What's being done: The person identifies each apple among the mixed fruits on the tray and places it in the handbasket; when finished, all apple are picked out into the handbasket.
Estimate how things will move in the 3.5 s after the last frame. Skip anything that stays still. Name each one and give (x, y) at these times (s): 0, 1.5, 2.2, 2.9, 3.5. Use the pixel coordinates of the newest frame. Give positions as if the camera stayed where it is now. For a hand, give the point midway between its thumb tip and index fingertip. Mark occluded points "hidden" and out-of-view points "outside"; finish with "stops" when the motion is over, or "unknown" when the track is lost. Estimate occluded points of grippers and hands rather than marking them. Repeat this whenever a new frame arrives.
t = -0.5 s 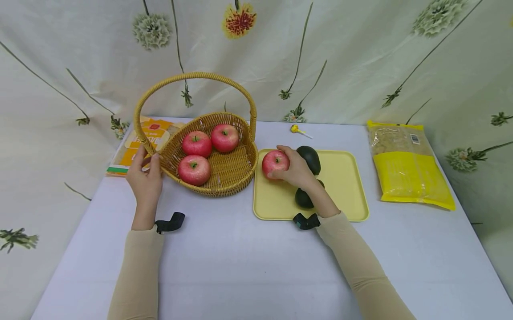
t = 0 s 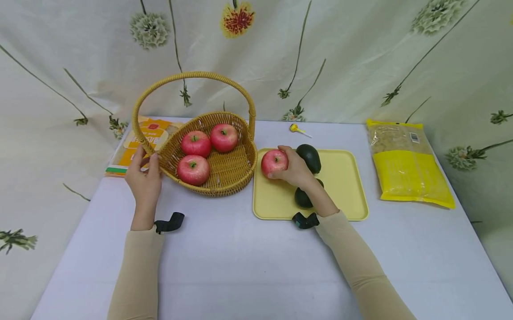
red apple: (275, 164) (280, 154) (272, 147) (233, 151) (222, 159)
right hand: (263, 160) (270, 151) (261, 144) (224, 149) (213, 155)

